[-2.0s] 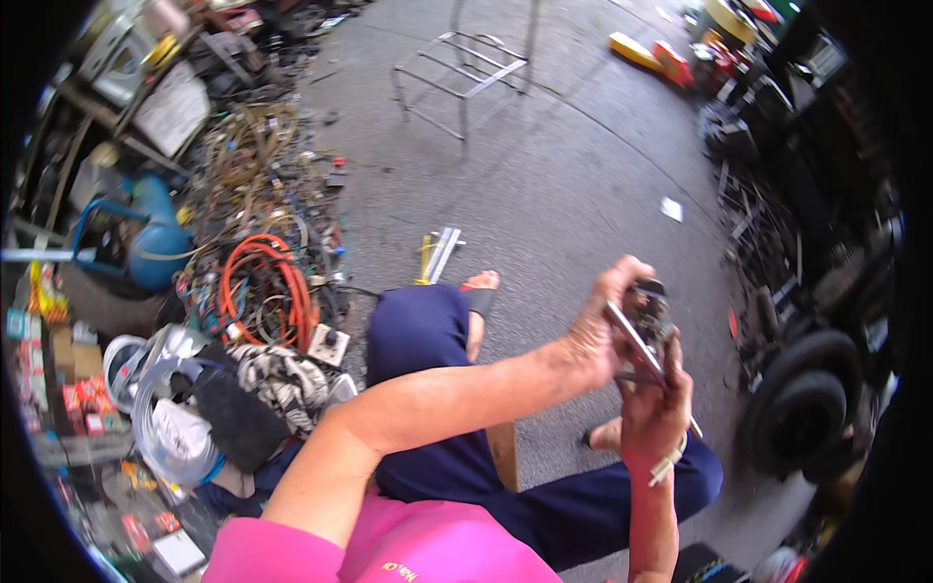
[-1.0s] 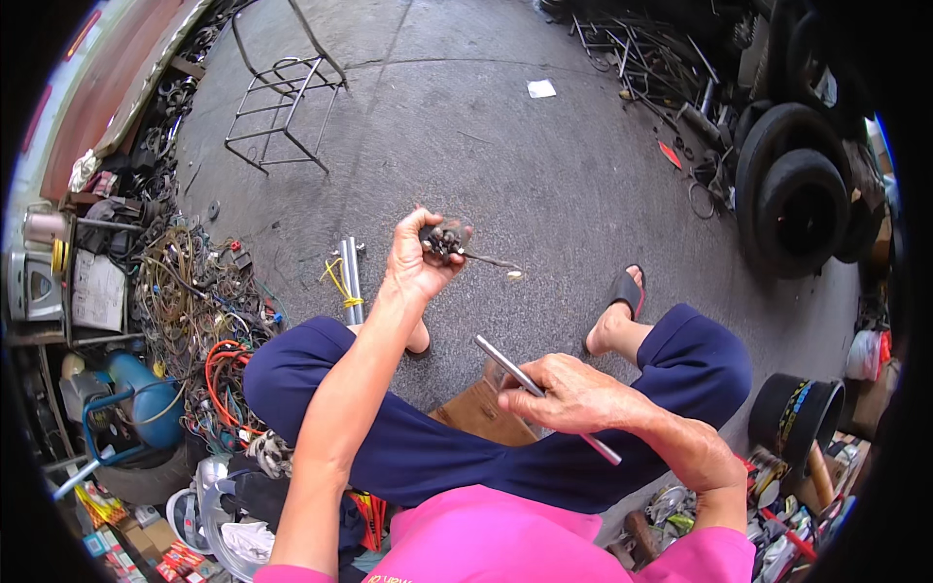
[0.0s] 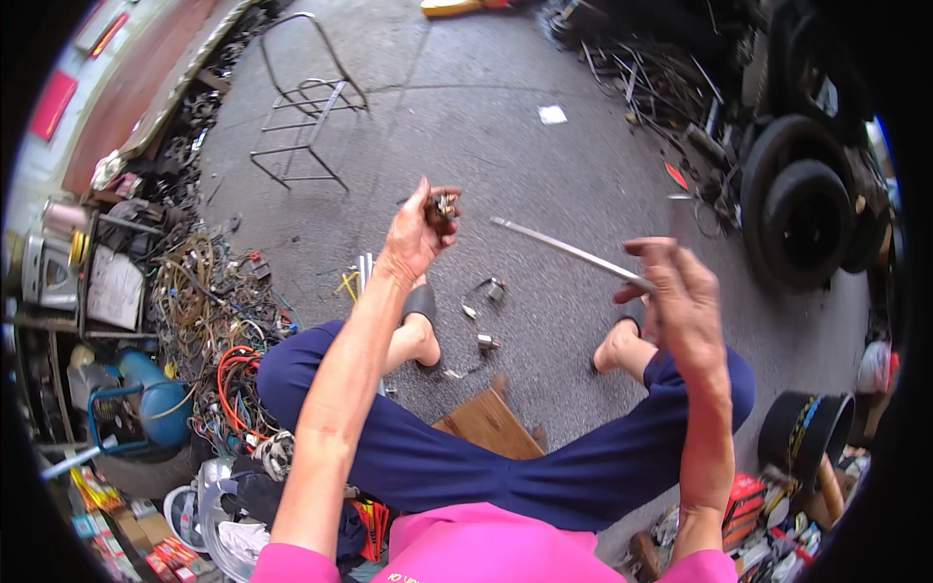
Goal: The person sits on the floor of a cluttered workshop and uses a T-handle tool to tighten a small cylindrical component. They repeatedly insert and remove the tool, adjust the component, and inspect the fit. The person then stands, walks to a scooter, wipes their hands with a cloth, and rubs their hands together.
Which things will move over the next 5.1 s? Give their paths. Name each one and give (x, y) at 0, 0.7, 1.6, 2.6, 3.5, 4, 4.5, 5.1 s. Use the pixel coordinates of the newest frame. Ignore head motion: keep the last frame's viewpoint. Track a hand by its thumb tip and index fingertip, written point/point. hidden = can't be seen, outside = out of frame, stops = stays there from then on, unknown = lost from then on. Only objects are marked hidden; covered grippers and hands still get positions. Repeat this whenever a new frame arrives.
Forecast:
copper-coloured cylindrical relay with black cap: (442, 210) (326, 150) (308, 160) (394, 196) hidden hidden hidden (437, 198)
T-handle socket wrench: (586, 258) (568, 207) (531, 209) (651, 193) (669, 59) hidden hidden hidden
dark T-handle socket wrench: hidden hidden hidden hidden hidden (641, 109) (646, 114) (595, 220)
left hand: (429, 180)/(457, 194) (291, 98)/(338, 123) (329, 121)/(345, 151) (397, 162)/(397, 179) (463, 146)/(465, 153) (486, 142)/(483, 147) (492, 159)/(486, 170) (452, 177)/(451, 179)
right hand: (656, 248)/(634, 254) (765, 270)/(727, 260) (728, 258)/(690, 252) (663, 166)/(641, 191) (654, 54)/(669, 54) (635, 87)/(642, 86) (644, 121)/(649, 121) (623, 212)/(623, 215)

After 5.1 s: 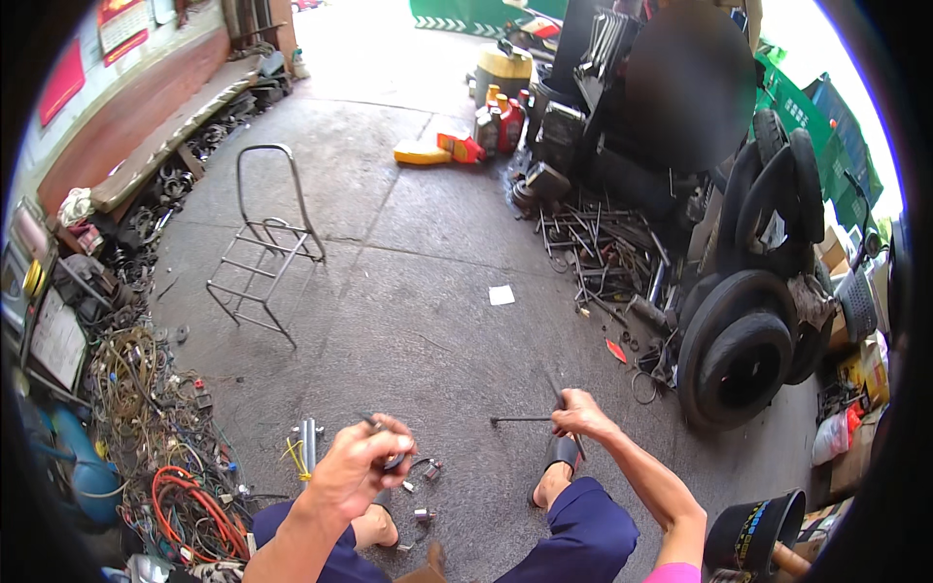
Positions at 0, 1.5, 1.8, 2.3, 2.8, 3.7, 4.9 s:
copper-coloured cylindrical relay with black cap: (391, 458) (290, 439) (284, 436) (305, 444) (303, 444) hidden (470, 353)
dark T-handle socket wrench: (531, 420) (471, 464) (446, 470) (482, 505) (489, 515) (633, 298) hidden
left hand: (405, 441)/(403, 438) (255, 381)/(304, 422) (262, 381)/(301, 417) (307, 391)/(310, 429) (305, 391)/(301, 430) (381, 394)/(389, 418) (477, 339)/(473, 354)
right hand: (558, 412)/(557, 414) (626, 498)/(607, 499) (609, 505)/(578, 508) (568, 524)/(550, 507) (555, 539)/(542, 517) (637, 294)/(624, 311) (588, 231)/(591, 232)

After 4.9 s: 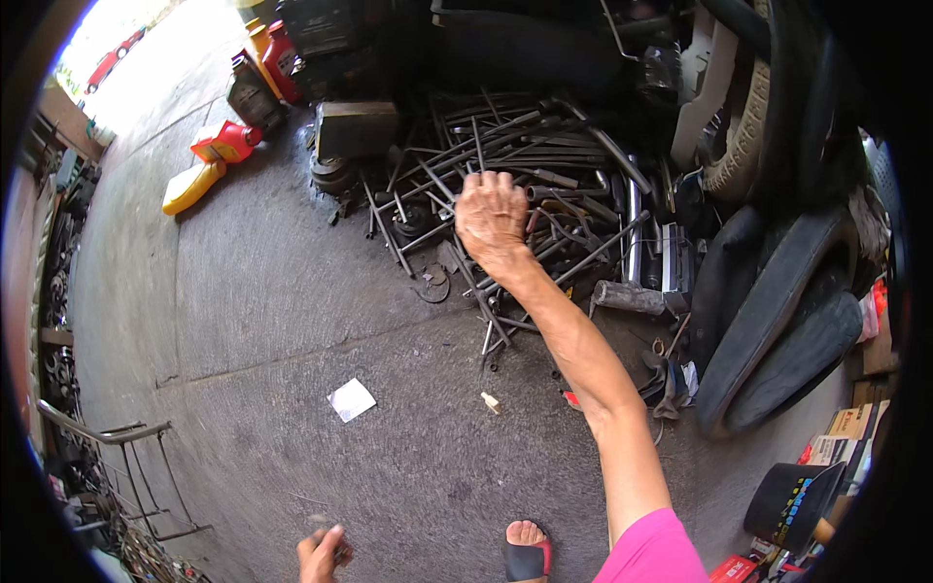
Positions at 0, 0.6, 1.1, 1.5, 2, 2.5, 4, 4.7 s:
copper-coloured cylindrical relay with black cap: (340, 551) (424, 438) (426, 438) (423, 434) (424, 435) (421, 436) (425, 434) (341, 571)
T-handle socket wrench: hidden (455, 209) (455, 209) (452, 217) (459, 253) (481, 229) (454, 271) (420, 491)
left hand: (340, 522)/(348, 539) (433, 411)/(427, 434) (431, 409)/(426, 432) (428, 407)/(425, 431) (427, 408)/(425, 431) (424, 407)/(422, 429) (428, 403)/(427, 426) (345, 549)/(349, 564)
right hand: (469, 193)/(477, 193) (470, 152)/(467, 133) (455, 168)/(457, 162) (449, 236)/(455, 226) (455, 262)/(463, 252) (477, 237)/(484, 231) (516, 227)/(541, 230) (534, 494)/(513, 498)

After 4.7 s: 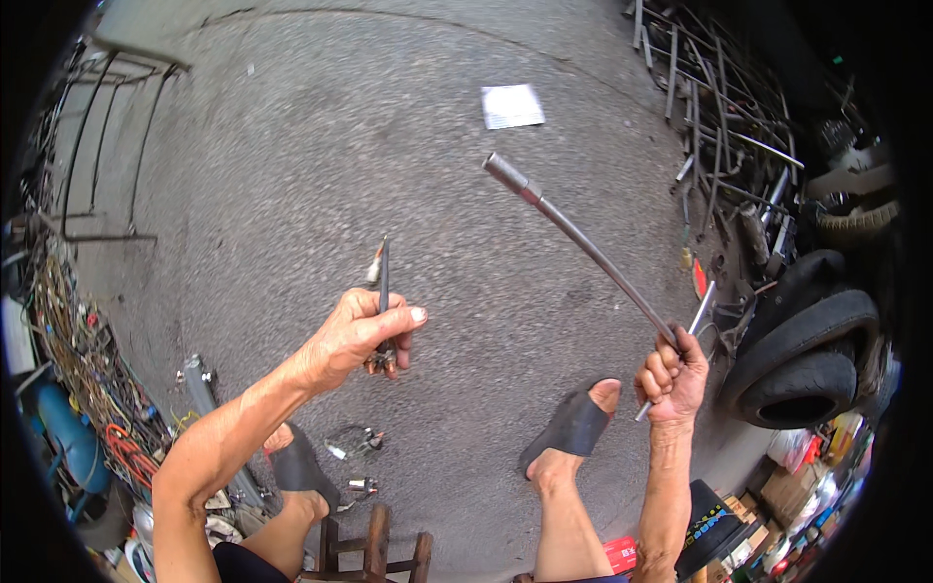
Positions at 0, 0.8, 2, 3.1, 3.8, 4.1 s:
copper-coloured cylindrical relay with black cap: (385, 354) (302, 414) hidden hidden hidden hidden
T-handle socket wrench: (598, 259) (460, 448) hidden outside outside outside
left hand: (422, 311)/(404, 344) (310, 375)/(331, 390) unknown
right hand: (685, 329)/(670, 323) (554, 510)/(550, 476) unknown

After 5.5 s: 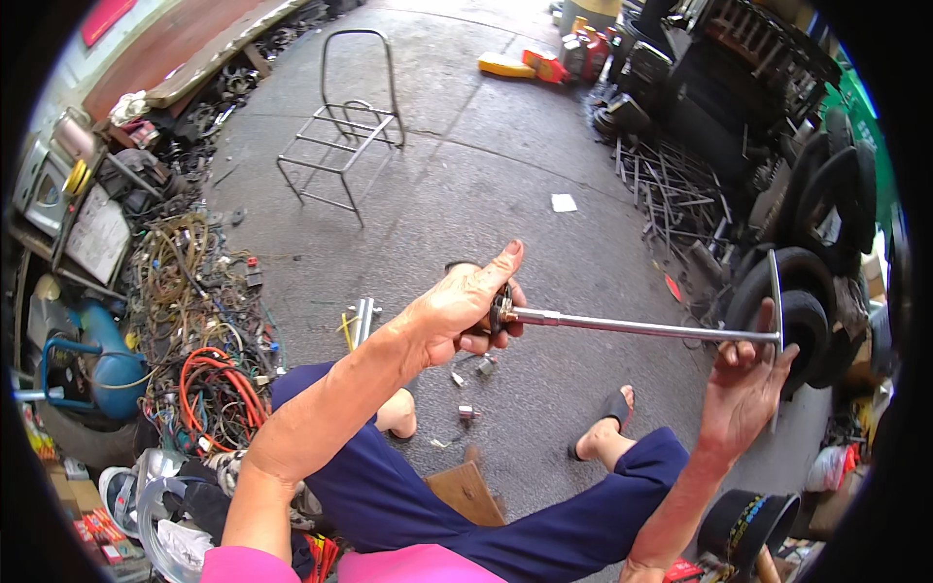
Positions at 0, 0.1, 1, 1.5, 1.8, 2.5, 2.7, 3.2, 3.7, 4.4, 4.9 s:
copper-coloured cylindrical relay with black cap: (493, 310) (504, 323) (544, 304) (537, 300) (538, 301) (539, 306) (540, 309) (531, 302) (535, 303) (533, 302) (528, 312)
T-handle socket wrench: (641, 328) (650, 329) (680, 336) (671, 338) (671, 338) (666, 349) (669, 348) (659, 356) (661, 343) stops
left hand: (513, 238)/(512, 305) (524, 255)/(523, 315) (549, 267)/(553, 307) (544, 262)/(551, 298) (542, 265)/(548, 303) (542, 272)/(547, 307) (545, 272)/(551, 308) (536, 267)/(543, 303) (536, 266)/(544, 304) (535, 265)/(545, 300) (535, 273)/(540, 299)
right hand: (795, 351)/(775, 305) (783, 340)/(759, 301) (745, 335)/(726, 339) (739, 330)/(722, 353) (730, 343)/(718, 343) (737, 343)/(723, 369) (736, 349)/(725, 364) (748, 343)/(720, 392) (722, 352)/(719, 364) (735, 345)/(716, 355) (738, 345)/(717, 340)

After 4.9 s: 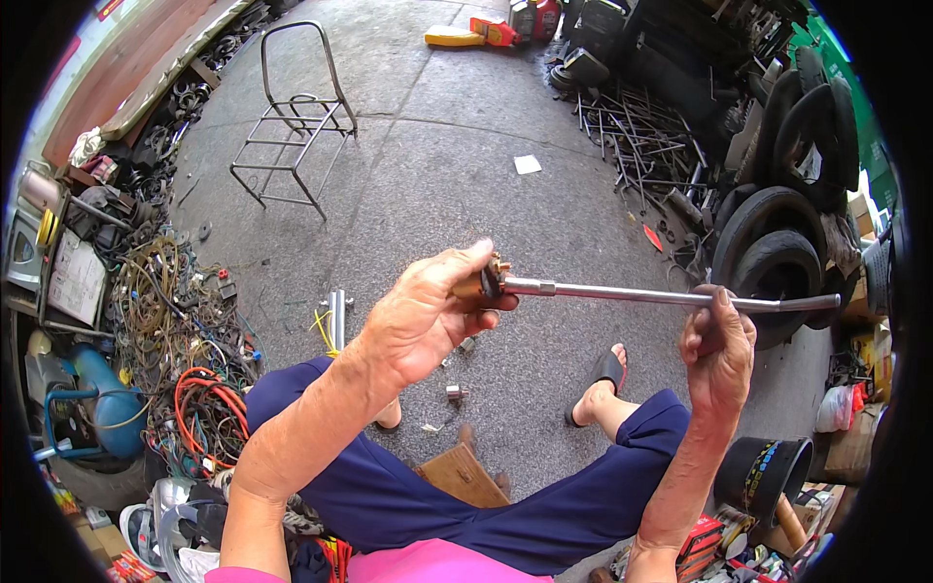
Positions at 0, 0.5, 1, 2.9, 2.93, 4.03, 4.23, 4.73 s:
copper-coloured cylindrical relay with black cap: (481, 283) (467, 265) (494, 256) (581, 303) stops
T-handle socket wrench: (641, 296) (667, 300) (644, 364) (621, 359) stops
left hand: (482, 238)/(493, 266) (462, 226)/(481, 254) (467, 213)/(510, 256) (575, 272)/(587, 304) (575, 272)/(587, 304) (564, 274)/(590, 295) (564, 274)/(588, 296) (566, 275)/(581, 301)
right hand: (728, 294)/(703, 290) (750, 297)/(728, 290) (713, 288)/(695, 301) (616, 301)/(609, 302) (616, 303)/(609, 304) (620, 300)/(609, 307) (618, 304)/(606, 302) (611, 304)/(604, 303)

